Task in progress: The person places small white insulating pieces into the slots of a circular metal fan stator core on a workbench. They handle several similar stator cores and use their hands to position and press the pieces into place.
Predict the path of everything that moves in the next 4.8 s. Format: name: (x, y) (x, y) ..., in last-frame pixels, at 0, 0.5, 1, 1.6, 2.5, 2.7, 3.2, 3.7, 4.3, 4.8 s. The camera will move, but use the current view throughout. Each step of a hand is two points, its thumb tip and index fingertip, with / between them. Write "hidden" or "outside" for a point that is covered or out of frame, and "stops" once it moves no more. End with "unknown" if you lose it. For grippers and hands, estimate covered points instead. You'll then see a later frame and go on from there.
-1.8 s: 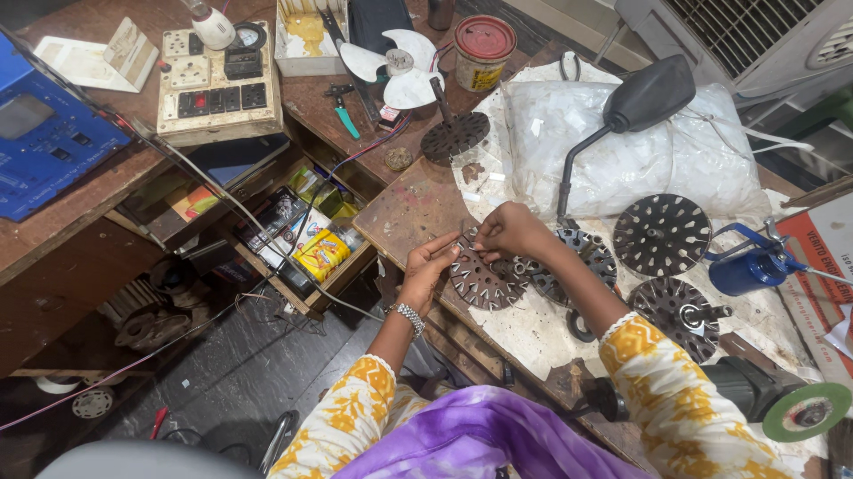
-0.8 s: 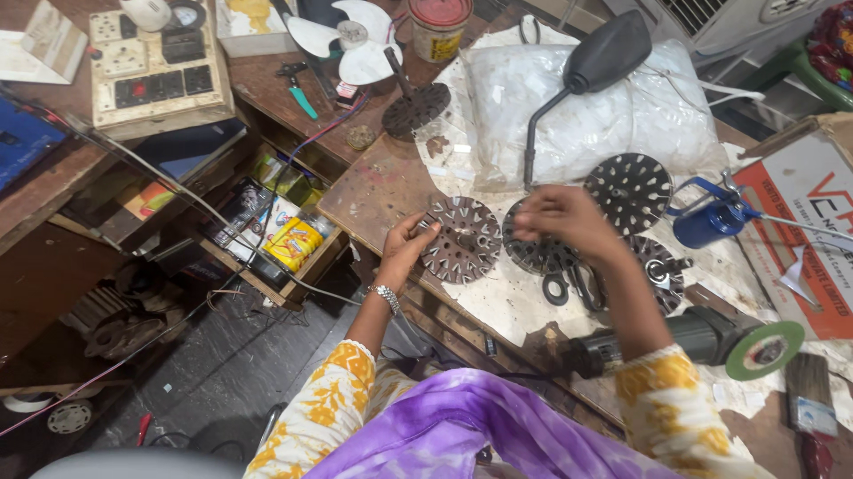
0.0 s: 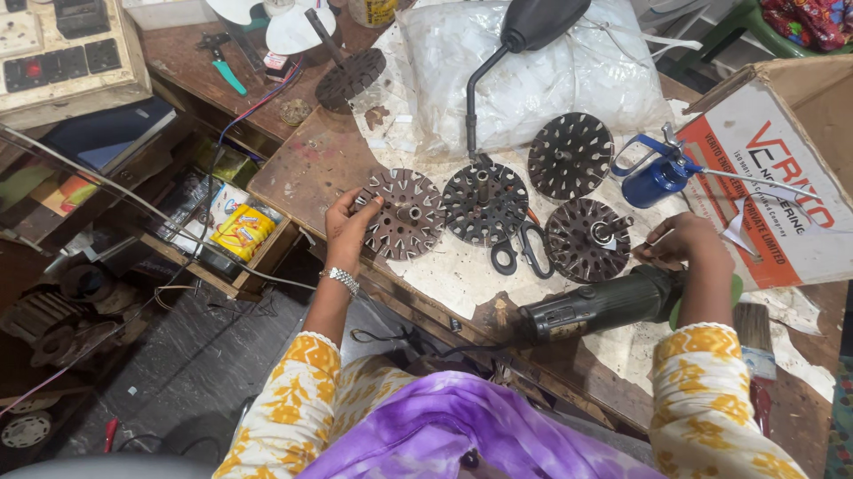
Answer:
small white insulating piece: hidden hidden hidden hidden (675, 230) (670, 220) (643, 215) (461, 181) (414, 159) (409, 158)
left hand: (380, 200)/(374, 189) (375, 203)/(371, 192) (372, 207)/(369, 197) (372, 205)/(369, 193) (370, 206)/(367, 194) (372, 205)/(369, 194) (376, 203)/(373, 192) (373, 194)/(371, 187) (414, 174)/(410, 164) (395, 160)/(407, 159)
right hand: (644, 257)/(648, 240) (694, 230)/(691, 204) (720, 267)/(708, 256) (704, 289)/(698, 275) (661, 236)/(662, 229) (671, 225)/(667, 220) (648, 220)/(623, 219) (459, 189)/(453, 162) (422, 164)/(424, 154) (413, 166)/(414, 155)

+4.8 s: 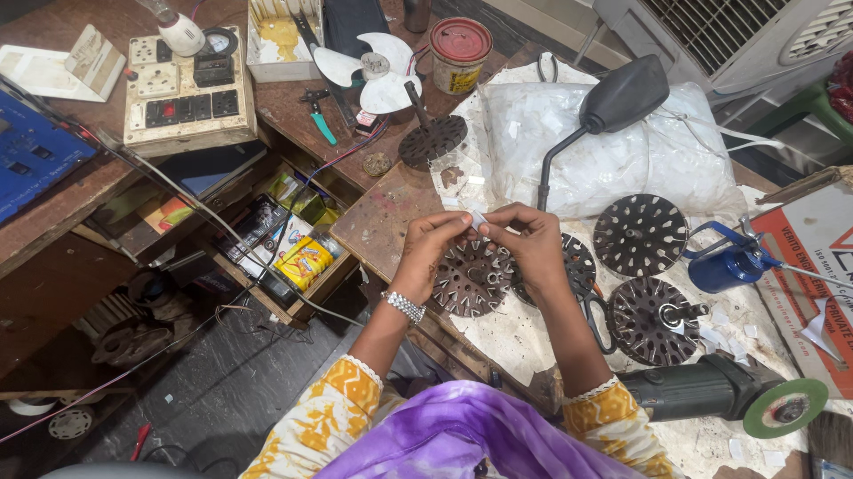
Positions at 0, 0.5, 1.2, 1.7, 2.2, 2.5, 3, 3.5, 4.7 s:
small white insulating piece: (477, 220) (482, 230) (476, 227) (469, 231) (478, 235) (480, 240) (467, 241) (477, 240) (460, 239)
left hand: (464, 220)/(474, 219) (468, 225)/(479, 225) (463, 227)/(471, 228) (459, 224)/(466, 234) (472, 230)/(475, 225) (471, 241)/(478, 234) (459, 238)/(466, 233) (466, 241)/(475, 236) (455, 245)/(460, 235)
right hand: (480, 227)/(482, 217) (484, 244)/(479, 215) (472, 241)/(475, 214) (472, 239)/(480, 227) (486, 226)/(479, 235) (489, 232)/(484, 233) (472, 256)/(477, 228) (479, 250)/(485, 232) (465, 241)/(463, 235)

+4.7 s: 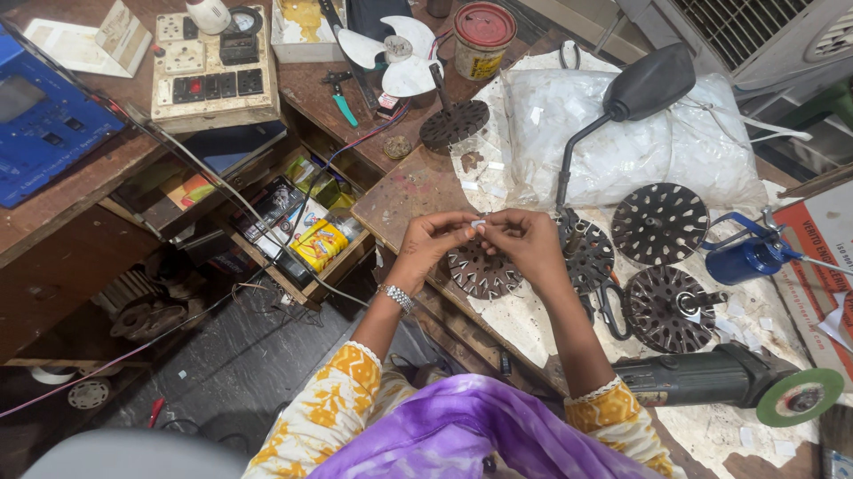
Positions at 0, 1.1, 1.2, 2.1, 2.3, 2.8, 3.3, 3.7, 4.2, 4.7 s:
small white insulating piece: (477, 225) (461, 237) (461, 236) (463, 229) (462, 229) (453, 224) (447, 221) (449, 223) (449, 223) hidden
left hand: (472, 231)/(477, 221) (461, 241)/(466, 242) (460, 243)/(463, 243) (460, 229)/(465, 232) (457, 228)/(464, 229) (447, 223)/(456, 224) stops
right hand: (483, 228)/(480, 222) (471, 248)/(481, 243) (472, 249)/(479, 246) (467, 245)/(481, 227) (463, 244)/(476, 228) (455, 236)/(466, 211) (452, 240)/(464, 211) (453, 241)/(463, 217) (456, 233)/(469, 220) (504, 213)/(506, 208)

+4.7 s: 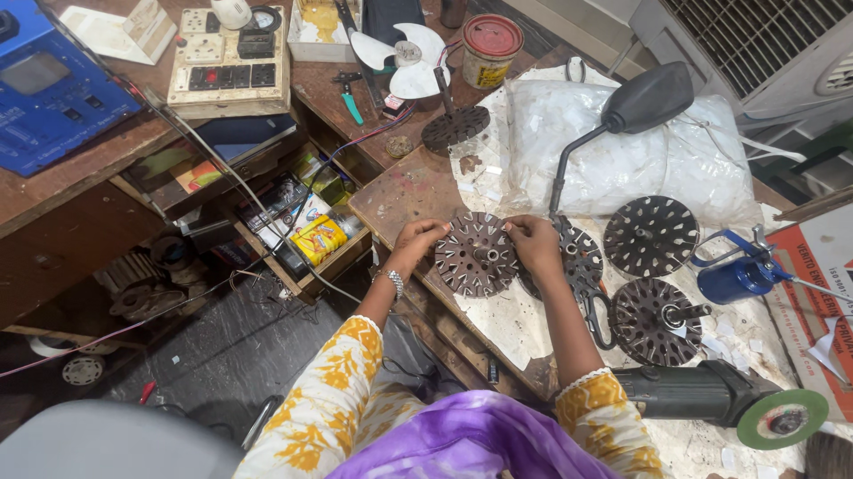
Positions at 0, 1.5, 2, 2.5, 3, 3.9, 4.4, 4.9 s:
left hand: (449, 225)/(452, 231) (458, 240)/(455, 228) stops
right hand: (503, 221)/(506, 217) (497, 217)/(497, 223) (498, 217)/(495, 222) (498, 215)/(500, 215) (477, 211)/(475, 214) (508, 236)/(513, 227) (504, 236)/(514, 224) (500, 261)/(517, 229)

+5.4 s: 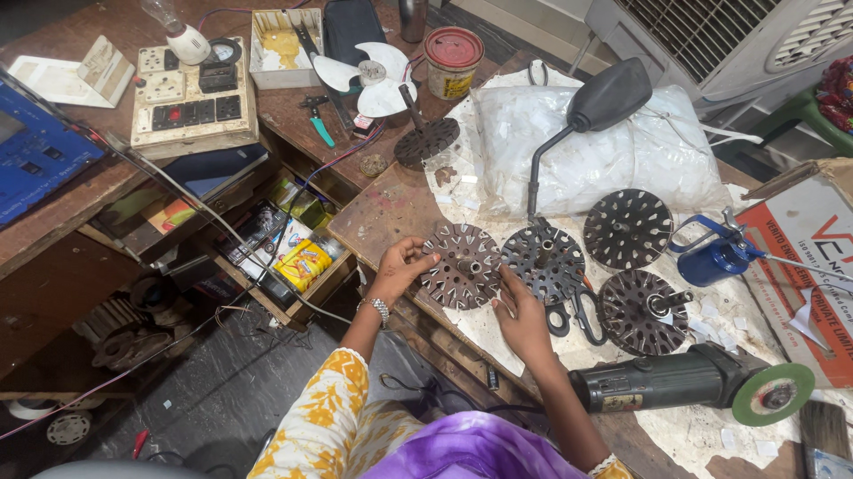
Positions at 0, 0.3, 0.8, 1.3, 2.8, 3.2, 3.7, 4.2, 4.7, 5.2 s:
small white insulating piece: hidden hidden hidden hidden hidden (732, 305) (750, 283) (777, 262) (608, 256) (511, 310)

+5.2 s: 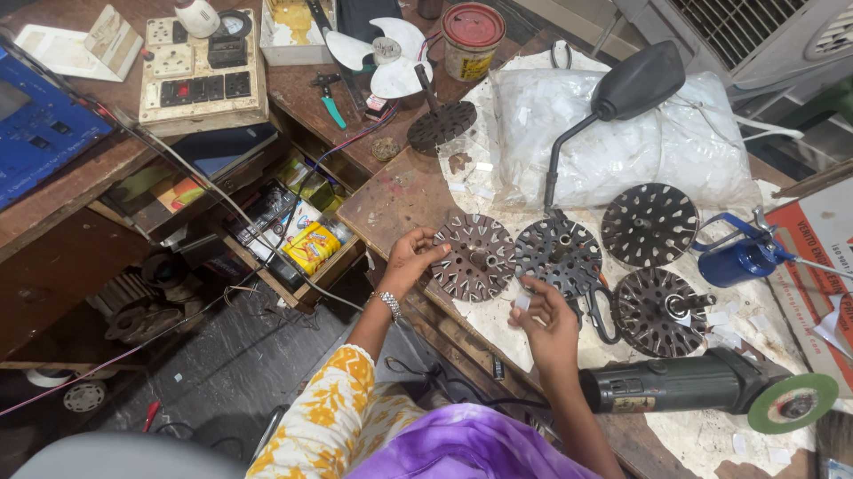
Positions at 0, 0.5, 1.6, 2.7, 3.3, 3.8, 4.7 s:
brown stator core with white slot inserts: (473, 257) (439, 219) (427, 202) stops
dark gray slotted stator core: (557, 259) (557, 259) (558, 263) (510, 276) stops
small white insulating piece: (522, 301) (526, 315) (560, 319) (551, 303) (553, 296) (549, 298) (563, 304)
left hand: (448, 247)/(443, 234) (415, 203)/(406, 196) (566, 253)/(566, 238) (531, 272)/(526, 258) (548, 305)/(534, 298) (542, 304)/(537, 294) (489, 244)/(482, 230)
right hand: (515, 313)/(523, 282) (529, 314)/(529, 306) (552, 329)/(562, 311) (544, 313)/(551, 290) (543, 313)/(556, 282) (547, 312)/(553, 289) (562, 309)/(566, 294)

